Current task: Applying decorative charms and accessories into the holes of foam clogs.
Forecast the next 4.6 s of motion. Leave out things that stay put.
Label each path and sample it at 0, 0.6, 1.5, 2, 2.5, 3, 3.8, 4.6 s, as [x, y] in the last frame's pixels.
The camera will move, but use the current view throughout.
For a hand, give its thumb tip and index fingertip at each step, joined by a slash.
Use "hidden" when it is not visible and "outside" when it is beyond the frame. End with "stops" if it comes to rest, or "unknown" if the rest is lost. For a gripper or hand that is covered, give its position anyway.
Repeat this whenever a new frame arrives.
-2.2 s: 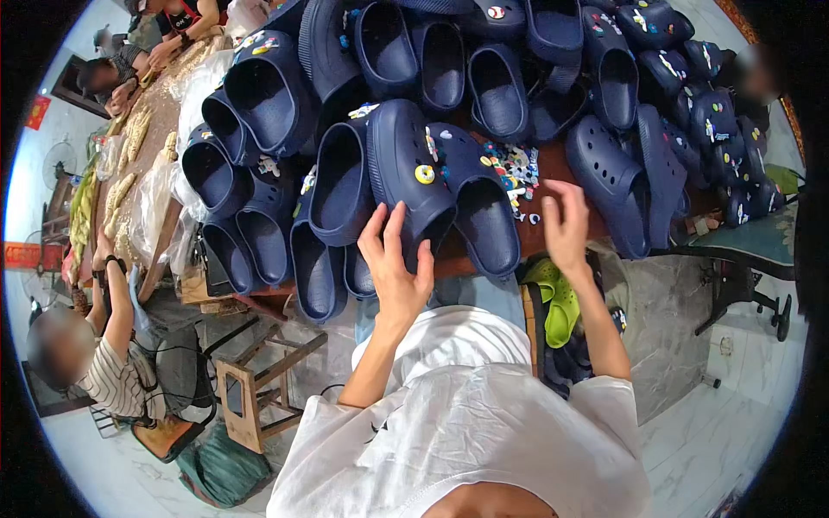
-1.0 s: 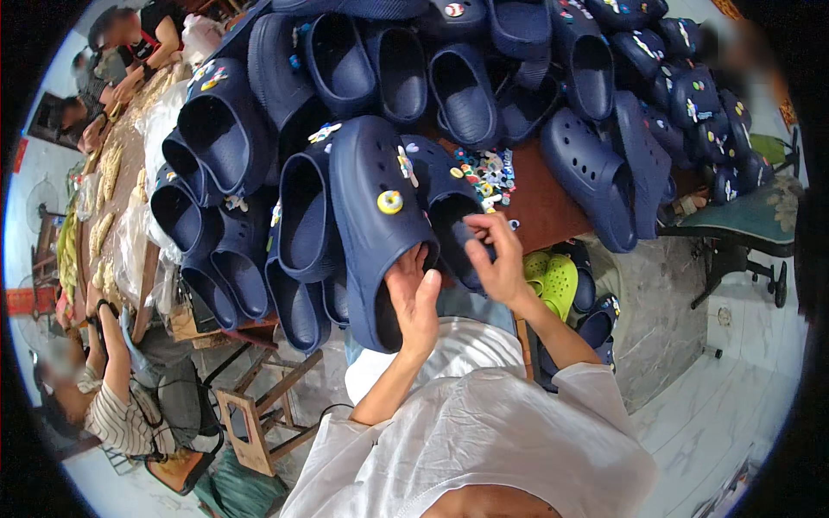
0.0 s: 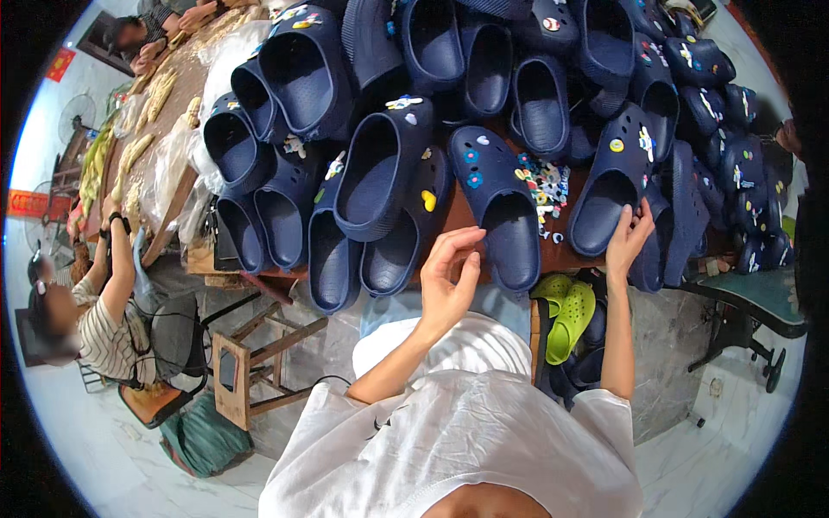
navy foam clog: [499, 207] [497, 202] [486, 210] [487, 211] [488, 218] [495, 221] [492, 225] [490, 230]
left hand: [474, 257]/[481, 235] [483, 203]/[472, 174] [479, 194]/[462, 187] [467, 197]/[467, 187] [467, 192]/[470, 184] [481, 159]/[478, 154] [502, 166]/[492, 149] [468, 233]/[453, 185]
right hand: [625, 207]/[644, 199] [537, 188]/[538, 178] [510, 205]/[524, 212] [523, 203]/[528, 201] [501, 172]/[512, 164] [483, 156]/[497, 152] [507, 163]/[521, 161] [460, 175]/[485, 162]

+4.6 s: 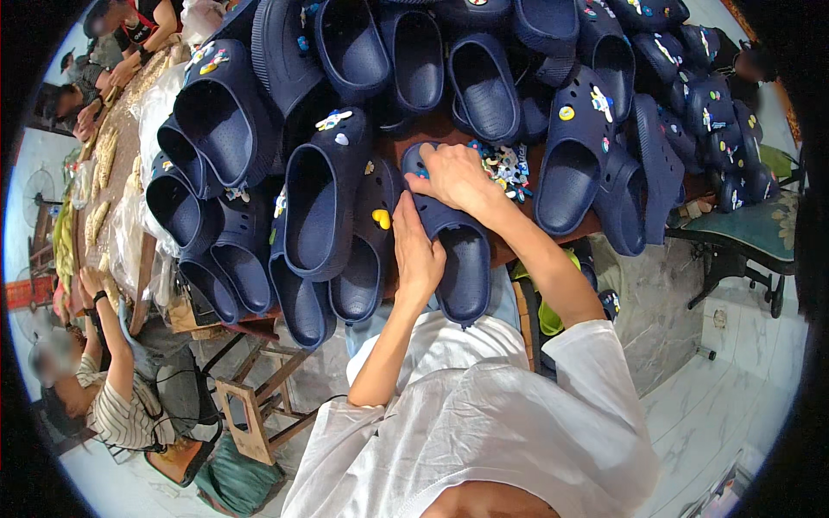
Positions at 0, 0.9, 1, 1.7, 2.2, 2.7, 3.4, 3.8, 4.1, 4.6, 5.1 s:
navy foam clog: [574, 152] [574, 152] [574, 152] [571, 146] [561, 150] [481, 228] [444, 242] stops
navy foam clog: [451, 233] [443, 223] [446, 220] [677, 162] [678, 143] [684, 146] stops
white cartoon dog charm: [601, 104] [601, 104] [601, 104] [600, 100] [590, 102] [511, 179] [461, 191] [459, 179] [462, 175] [499, 162] [499, 166]
left hand: [430, 237]/[404, 192] [420, 249]/[399, 190] [423, 248]/[403, 187] [549, 189]/[530, 145] [536, 162]/[528, 139] [436, 262]/[435, 238] [419, 262]/[408, 230] [437, 216]/[418, 193] [433, 208]/[413, 193] [417, 208]/[417, 192] [413, 208]/[416, 191]
right hand: [409, 178]/[433, 158] [477, 257]/[493, 212] [478, 264]/[496, 217] [666, 230]/[656, 213] [702, 202]/[680, 185] [668, 207]/[672, 198] [450, 198]/[471, 179] [452, 184]/[469, 175] [462, 181]/[471, 178] [494, 166]/[509, 165] [465, 223]/[485, 223]

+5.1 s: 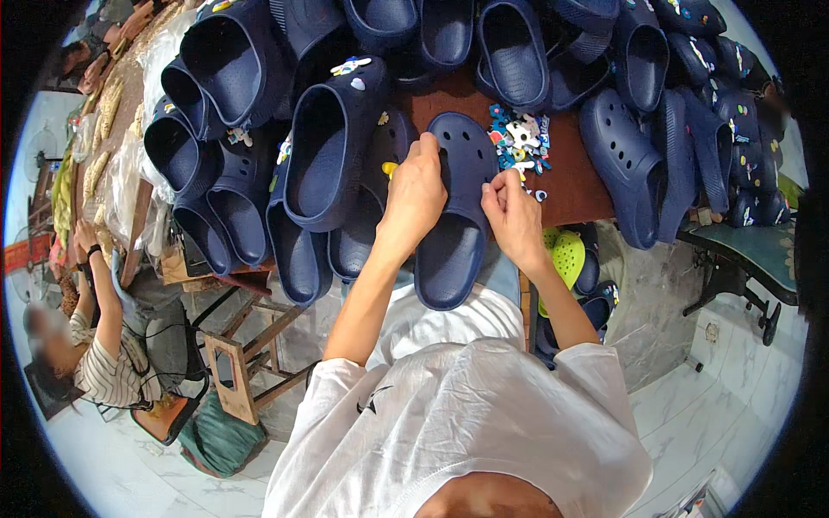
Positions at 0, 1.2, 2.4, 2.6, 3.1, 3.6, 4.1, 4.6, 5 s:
navy foam clog: [455, 207] [465, 207] [471, 208] [470, 211] [561, 153] [705, 115] [715, 148] stops
navy foam clog: [332, 142] [332, 142] [332, 142] [332, 142] [332, 142] [332, 142] [342, 145] [352, 155] [447, 218]
navy clog with red charm: [675, 166] [675, 166] [675, 166] [675, 166] [675, 166] [675, 166] [675, 166] [675, 166] [653, 198]
white cartoon dog charm: [350, 65] [350, 65] [350, 65] [350, 65] [350, 65] [350, 65] [353, 67] [367, 59] [477, 151]
left hand: [427, 166]/[432, 150] [425, 168]/[424, 156] [428, 221]/[440, 169] [428, 223]/[440, 172] [503, 224]/[487, 171] [380, 216]/[377, 190] [358, 208]/[338, 189] [363, 240]/[345, 232] [429, 299]/[417, 289]
right hand: [480, 189]/[500, 192] [515, 161]/[523, 147] [509, 183]/[530, 163] [486, 246]/[510, 216] [555, 251]/[578, 227] [701, 168]/[686, 157] [698, 182]/[687, 178] [602, 229]/[615, 222] [678, 237]/[665, 222]

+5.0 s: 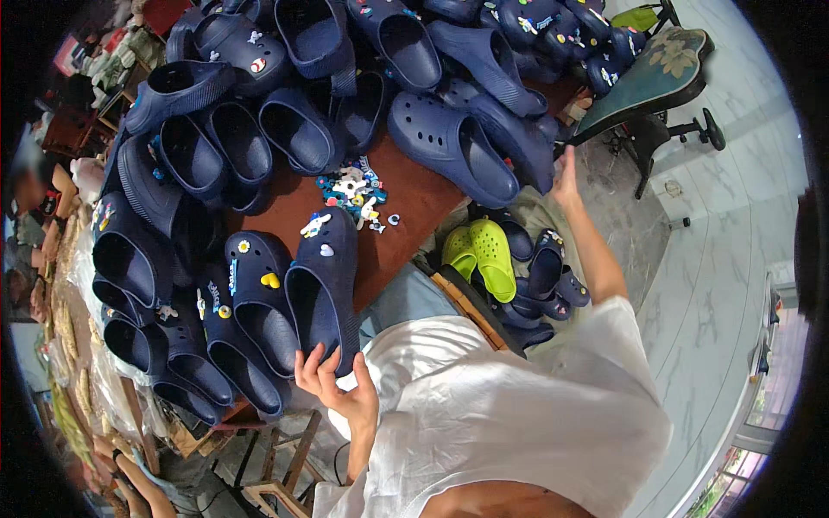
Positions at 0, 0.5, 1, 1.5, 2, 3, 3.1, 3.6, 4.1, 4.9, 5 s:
navy foam clog: [510, 64] [510, 64] [538, 130] [541, 139] [549, 51] [508, 45] stops
navy foam clog: [323, 287] [315, 280] [315, 268] stops
navy clog with red charm: [512, 140] [530, 147] [495, 153] [487, 144] [461, 177] [413, 163] [423, 126] [454, 75] [446, 93] [433, 97] [433, 97]
white cartoon dog charm: [315, 225] [298, 221] [302, 214] stops
left hand: [356, 354]/[339, 352] [359, 340]/[342, 336] [424, 297]/[405, 276] [517, 178]/[451, 139] [457, 203]/[436, 186] [365, 194]/[357, 170] [360, 205]/[349, 177] [327, 304]/[328, 294] [343, 301]/[339, 286] [340, 276]/[326, 259] [338, 276]/[328, 261]
right hand: [561, 149]/[543, 148] [539, 159]/[538, 156] [535, 149]/[556, 150] [533, 154]/[549, 149] [533, 64]/[551, 50] [456, 176]/[447, 144] [461, 148]/[462, 120] [464, 83]/[484, 68] [450, 93]/[472, 77] [340, 235]/[349, 221] [328, 235]/[343, 222]

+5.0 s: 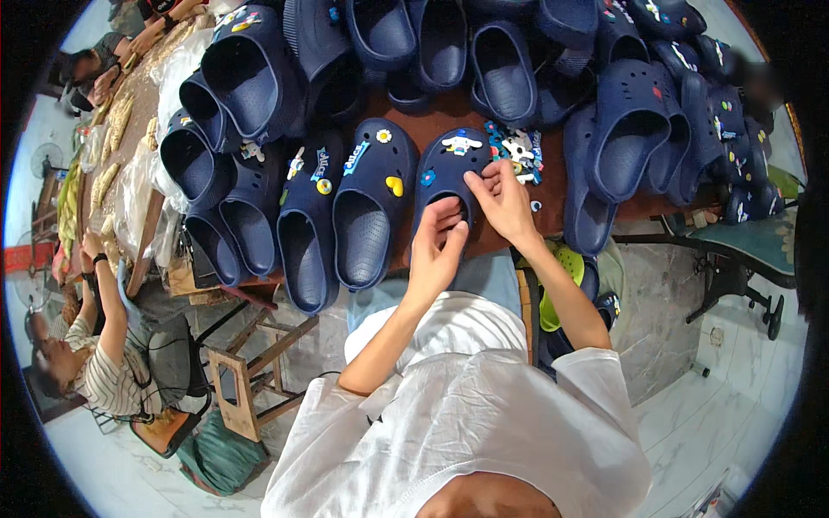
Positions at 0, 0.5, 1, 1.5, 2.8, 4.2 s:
navy foam clog: [449, 198] [451, 200] [452, 203] [454, 207] [460, 220] [468, 215]
left hand: [460, 222]/[457, 202] [449, 208]/[436, 175] [441, 211]/[444, 182] [433, 211]/[438, 182] [448, 188]/[432, 186] [450, 192]/[438, 187]
right hand: [469, 178]/[487, 176] [480, 172]/[489, 166] [488, 175]/[491, 165] [503, 174]/[495, 173] [455, 159]/[473, 144] [479, 212]/[494, 179]

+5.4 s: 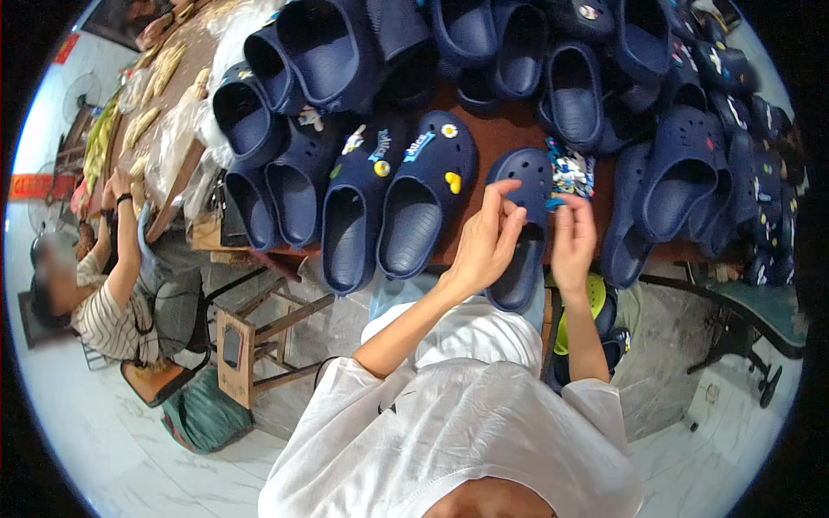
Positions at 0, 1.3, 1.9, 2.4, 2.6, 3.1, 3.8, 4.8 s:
navy foam clog: [517, 228] [597, 187] [733, 159] [739, 163] stops
navy foam clog: [425, 194] [433, 173] [428, 189] [448, 201] [460, 201] [462, 211] [462, 210] [461, 203]
left hand: [518, 212]/[515, 187] [427, 226]/[429, 211] [443, 230]/[437, 208] [477, 243]/[465, 212] [478, 242]/[475, 220] [456, 188]/[439, 170] [456, 161]/[436, 156] [448, 146]/[444, 149]
right hand: [565, 206]/[557, 197] [578, 277]/[592, 250] [747, 222]/[729, 205] [604, 224]/[618, 204] [496, 196]/[499, 178] [487, 190]/[504, 194] [498, 186]/[505, 191] [502, 194]/[506, 185]

